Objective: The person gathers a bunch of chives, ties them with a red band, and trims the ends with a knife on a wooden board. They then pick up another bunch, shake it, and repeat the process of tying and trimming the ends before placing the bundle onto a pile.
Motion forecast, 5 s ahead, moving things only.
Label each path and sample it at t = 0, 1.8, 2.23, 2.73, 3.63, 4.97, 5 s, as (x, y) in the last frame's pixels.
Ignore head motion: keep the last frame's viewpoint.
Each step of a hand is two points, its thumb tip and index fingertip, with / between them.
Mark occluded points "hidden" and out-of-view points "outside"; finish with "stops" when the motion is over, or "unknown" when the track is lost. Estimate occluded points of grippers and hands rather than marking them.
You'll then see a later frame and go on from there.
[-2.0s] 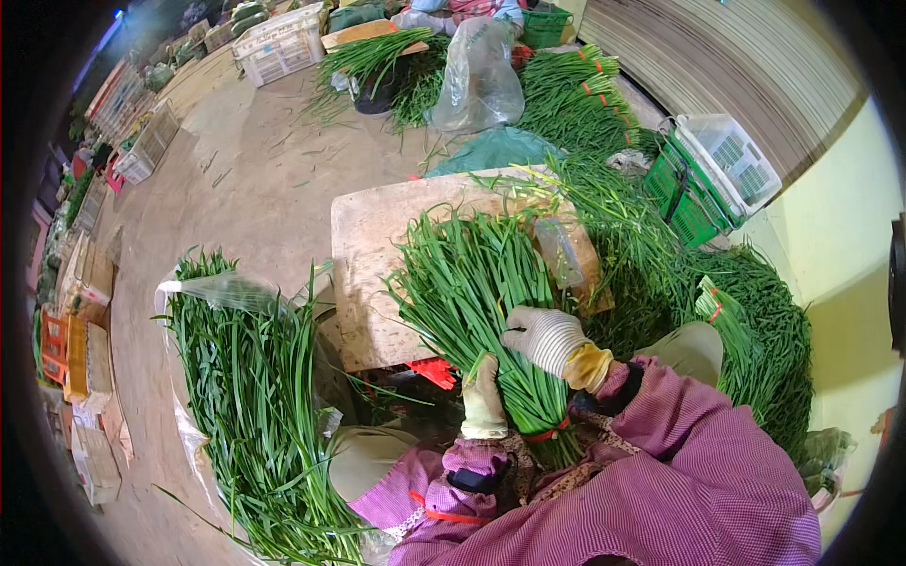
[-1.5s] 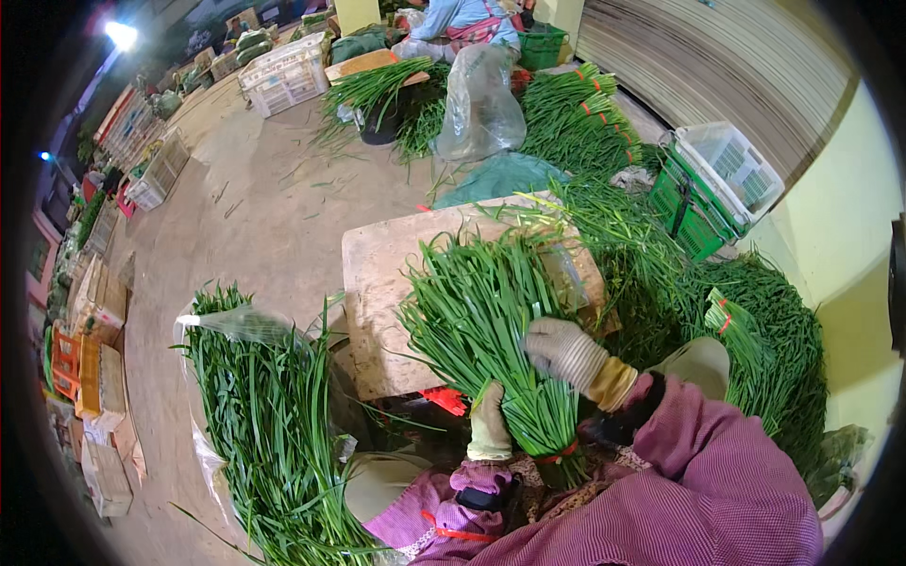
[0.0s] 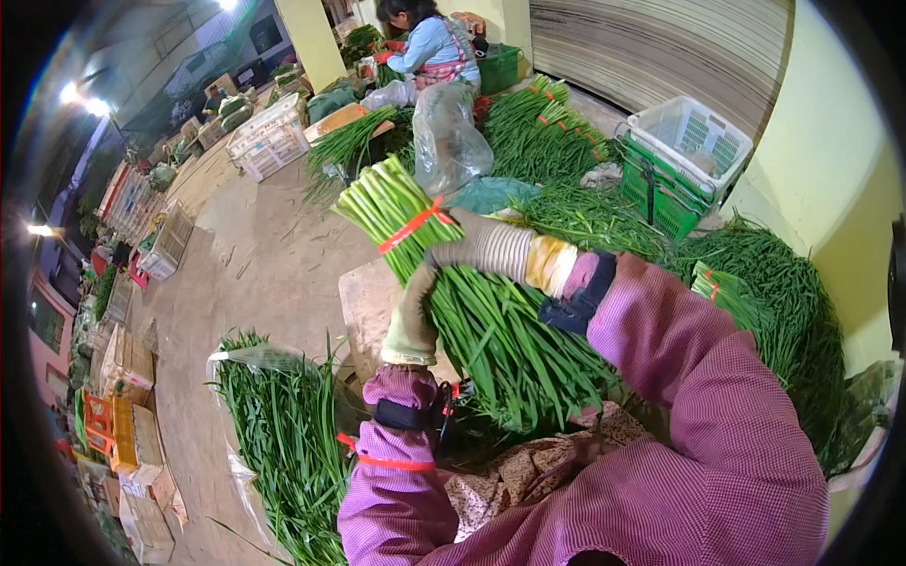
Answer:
chive bundle tied with a red band: (474, 304) (429, 307) (476, 331) (435, 317) (426, 314) (412, 311) (413, 310)
left hand: (438, 273)/(443, 249) (356, 269)/(370, 240) (365, 276)/(407, 259) (330, 292)/(352, 270) (321, 300)/(341, 278) (315, 300)/(335, 281) (313, 302)/(332, 283)
right hand: (432, 256)/(443, 224) (431, 251)/(410, 246) (527, 272)/(487, 273) (570, 289)/(551, 278) (501, 355)/(548, 353) (528, 332)/(526, 341) (540, 325)/(535, 339)

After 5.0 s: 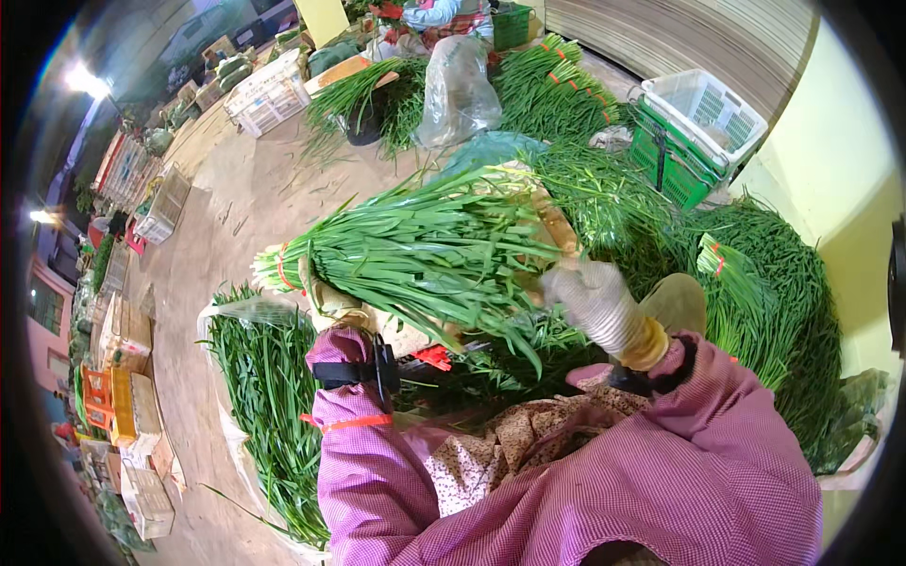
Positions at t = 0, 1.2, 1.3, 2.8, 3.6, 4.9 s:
chive bundle tied with a red band: (411, 258) (422, 253) (419, 260) (417, 255) (413, 271) (417, 281)
left hand: (303, 249)/(325, 229) (316, 249)/(341, 230) (312, 255)/(337, 234) (315, 253)/(335, 235) (316, 262)/(340, 242) (320, 263)/(339, 245)
right hand: (549, 275)/(543, 290) (454, 349)/(463, 338) (460, 391)/(472, 380) (502, 280)/(532, 270) (515, 257)/(523, 264) (539, 268)/(548, 271)

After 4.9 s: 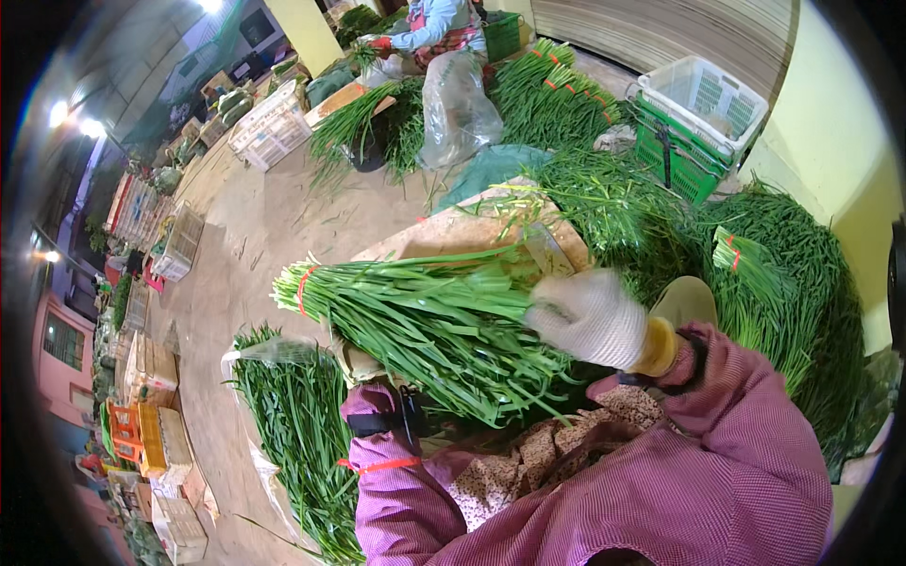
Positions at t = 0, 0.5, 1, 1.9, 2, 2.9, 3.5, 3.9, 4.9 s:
chive bundle tied with a red band: (425, 318) (414, 317) (413, 320) (394, 331) (404, 312) (813, 208) (794, 377) (766, 352) hidden
left hand: (328, 310)/(344, 290) (315, 320)/(329, 301) (316, 329)/(329, 305) (343, 311)/(331, 295) (365, 308)/(346, 285) (537, 309)/(553, 234) (342, 414)/(312, 385) (385, 422)/(366, 396) (471, 379)/(492, 380)
right hand: (534, 309)/(545, 308) (528, 349)/(559, 310) (557, 295)/(553, 306) (523, 282)/(533, 241) (527, 287)/(536, 271) (844, 257)/(813, 235) (801, 402)/(803, 401) (777, 280)/(775, 275) (493, 411)/(490, 400)

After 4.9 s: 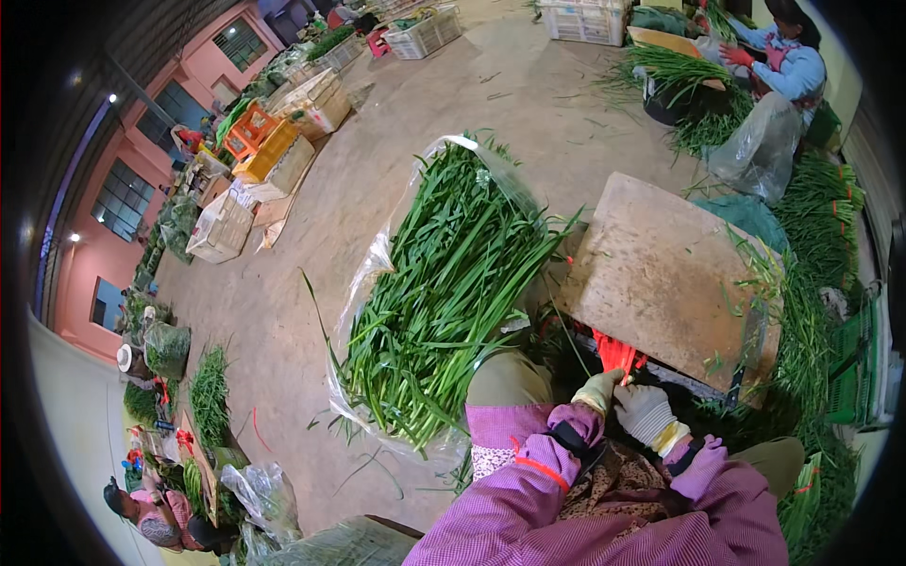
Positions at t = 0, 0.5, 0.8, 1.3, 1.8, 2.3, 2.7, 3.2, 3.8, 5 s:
red band strip: hidden hidden hidden (661, 398) (660, 391) (711, 259) (703, 312) (702, 330) stops
loose bunch of chives: hidden hidden hidden hidden hidden hidden hidden (478, 327) (470, 323) (460, 310)
left hand: (618, 360)/(630, 377) (635, 369)/(630, 378) (630, 375)/(630, 384) (600, 363)/(581, 355) (665, 385)/(675, 373) (462, 342)/(430, 313) (449, 419)/(397, 380) (451, 402)/(406, 366) (436, 382)/(391, 354) (434, 378)/(438, 368)
right hand: (616, 404)/(625, 394) (633, 373)/(633, 383) (640, 405)/(638, 395) (670, 501)/(667, 504) (649, 493)/(638, 484) (716, 314)/(717, 324) (679, 303)/(679, 307) (468, 396)/(468, 387) (432, 403)/(451, 412) (439, 386)/(436, 394)

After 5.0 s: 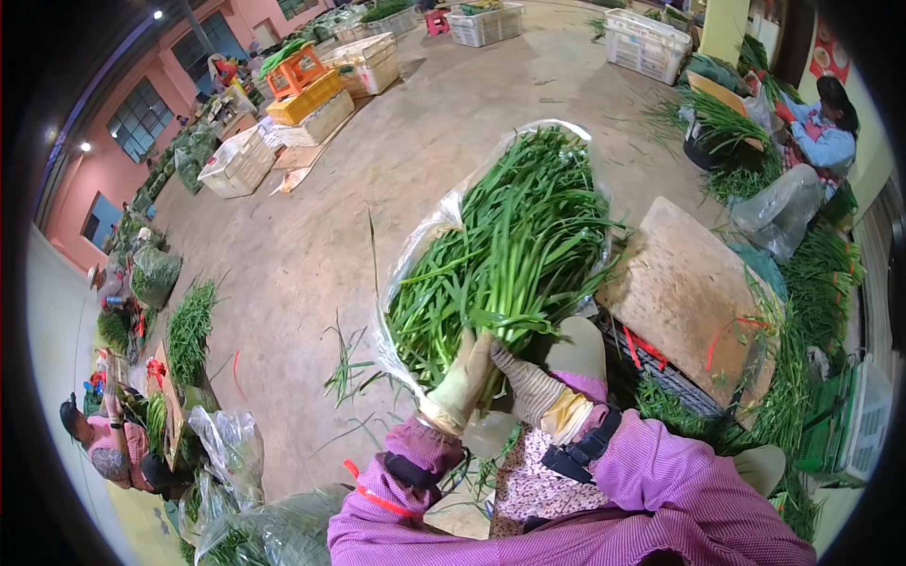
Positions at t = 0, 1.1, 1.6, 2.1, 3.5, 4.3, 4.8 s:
loose bunch of chives: (521, 280) (539, 296) (527, 295) (545, 294) (749, 354) (804, 216) (752, 212)
left hand: (485, 342)/(482, 335) (504, 338)/(501, 354) (489, 344)/(504, 345) (492, 319)/(482, 313) (739, 425)/(748, 420) (767, 323)/(762, 261) (746, 265)/(740, 243)
right hand: (488, 351)/(476, 361) (539, 341)/(525, 337) (499, 350)/(487, 360) (545, 332)/(526, 333) (700, 486)/(736, 468) (789, 284)/(785, 264) (730, 276)/(722, 259)

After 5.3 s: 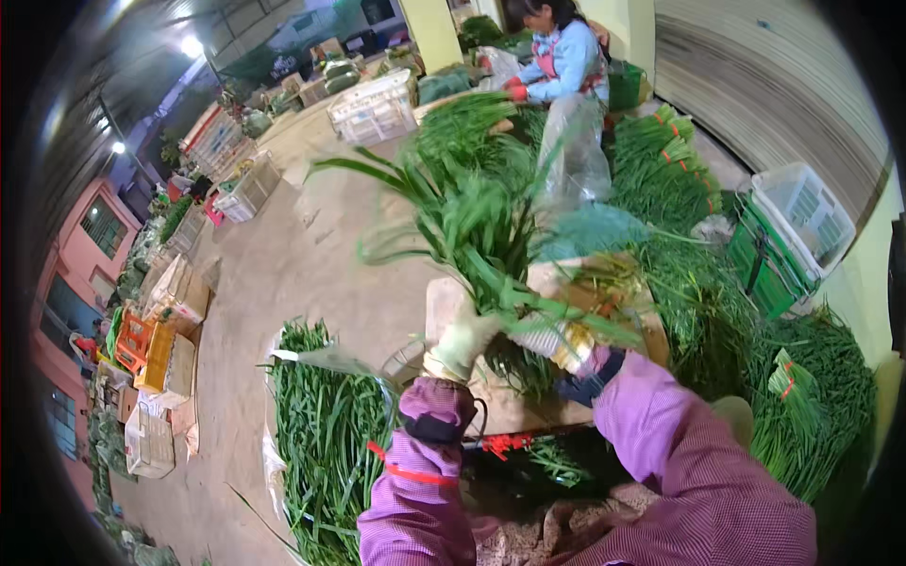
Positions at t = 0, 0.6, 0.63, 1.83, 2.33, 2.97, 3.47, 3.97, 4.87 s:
loose bunch of chives: (488, 262) (453, 253) (460, 258) (528, 485) (556, 400) (587, 381) (520, 477) (513, 492) (527, 499)
left hand: (517, 311)/(509, 281) (492, 315)/(483, 286) (493, 315)/(485, 286) (511, 511)/(522, 498) (589, 461)/(592, 455) (595, 474)/(597, 470) (479, 563)/(507, 559) outside/(500, 559) outside
right hand: (515, 299)/(492, 300) (485, 314)/(473, 301) (483, 319)/(473, 305) (548, 505)/(522, 488) (529, 507)/(516, 473) (601, 482)/(624, 430) (613, 451)/(631, 380) (647, 356)/(641, 354) (623, 410)/(623, 419)

